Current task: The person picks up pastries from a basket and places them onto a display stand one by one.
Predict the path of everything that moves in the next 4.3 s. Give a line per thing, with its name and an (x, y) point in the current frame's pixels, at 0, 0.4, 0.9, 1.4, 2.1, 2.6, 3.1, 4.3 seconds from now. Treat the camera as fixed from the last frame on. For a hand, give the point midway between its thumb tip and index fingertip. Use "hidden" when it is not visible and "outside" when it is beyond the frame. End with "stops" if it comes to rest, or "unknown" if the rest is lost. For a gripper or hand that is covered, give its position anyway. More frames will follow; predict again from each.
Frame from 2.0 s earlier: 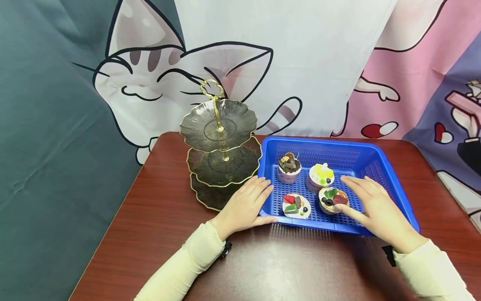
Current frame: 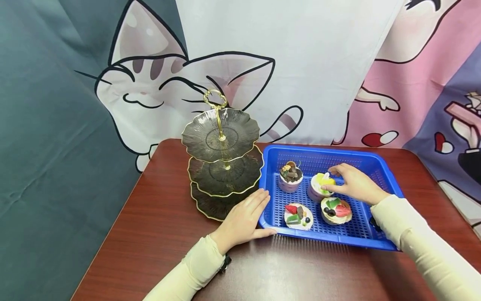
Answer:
small cake with yellow fruit topping: (321, 186) (321, 186) (321, 186) (321, 186) (323, 181) (323, 176) (319, 173) (309, 161)
right hand: (326, 180) (325, 186) (324, 186) (324, 186) (326, 183) (326, 175) (324, 171) (315, 160)

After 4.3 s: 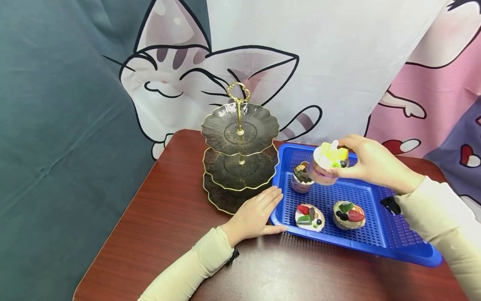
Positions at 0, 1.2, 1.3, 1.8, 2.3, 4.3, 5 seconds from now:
small cake with yellow fruit topping: (328, 163) (313, 139) (313, 137) (308, 125) (296, 112) (249, 107) (250, 107)
right hand: (334, 163) (319, 136) (319, 132) (315, 120) (301, 108) (248, 102) (250, 103)

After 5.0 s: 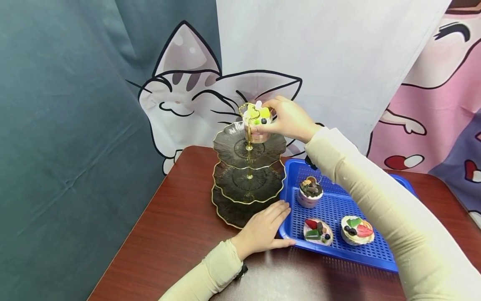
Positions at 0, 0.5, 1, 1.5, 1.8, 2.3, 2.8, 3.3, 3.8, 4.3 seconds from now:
right hand: (258, 120) (263, 118) (278, 118) (289, 126) (293, 131) (298, 145) (304, 154) (307, 162) (311, 167) (315, 173)

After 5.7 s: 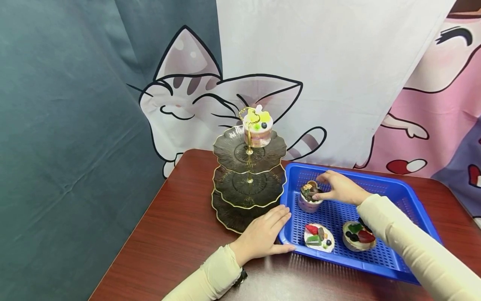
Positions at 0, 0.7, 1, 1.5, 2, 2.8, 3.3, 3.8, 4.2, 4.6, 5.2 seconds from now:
small cake with chocolate topping: (310, 197) (310, 197) (310, 197) (311, 197) (311, 197) (313, 197) (316, 193) (320, 187) (324, 180) (324, 177) (327, 169)
right hand: (315, 191) (314, 195) (314, 196) (314, 196) (314, 195) (317, 195) (320, 191) (324, 186) (327, 179) (327, 176) (334, 167)

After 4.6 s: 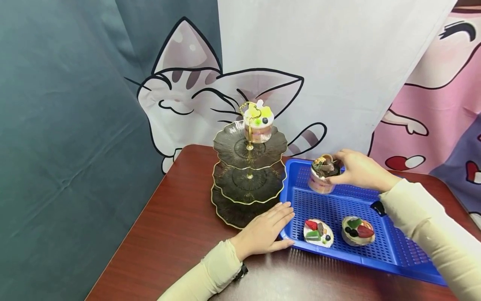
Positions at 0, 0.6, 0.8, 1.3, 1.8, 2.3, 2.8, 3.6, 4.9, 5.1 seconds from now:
small cake with chocolate topping: (325, 174) (329, 165) (328, 162) (326, 152) (320, 144) (300, 135) (275, 138) (260, 143) (258, 144) (256, 144)
right hand: (327, 172) (335, 163) (334, 161) (331, 151) (325, 142) (305, 133) (280, 138) (264, 142) (258, 140) (260, 140)

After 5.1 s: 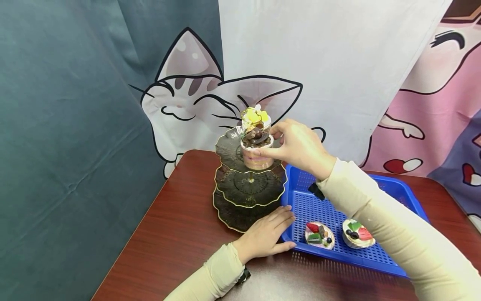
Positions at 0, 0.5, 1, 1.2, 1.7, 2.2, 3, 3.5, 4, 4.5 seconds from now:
right hand: (261, 144) (264, 143) (276, 146) (282, 149) (291, 158) (298, 167) (310, 188) (317, 198) (328, 209) (346, 216)

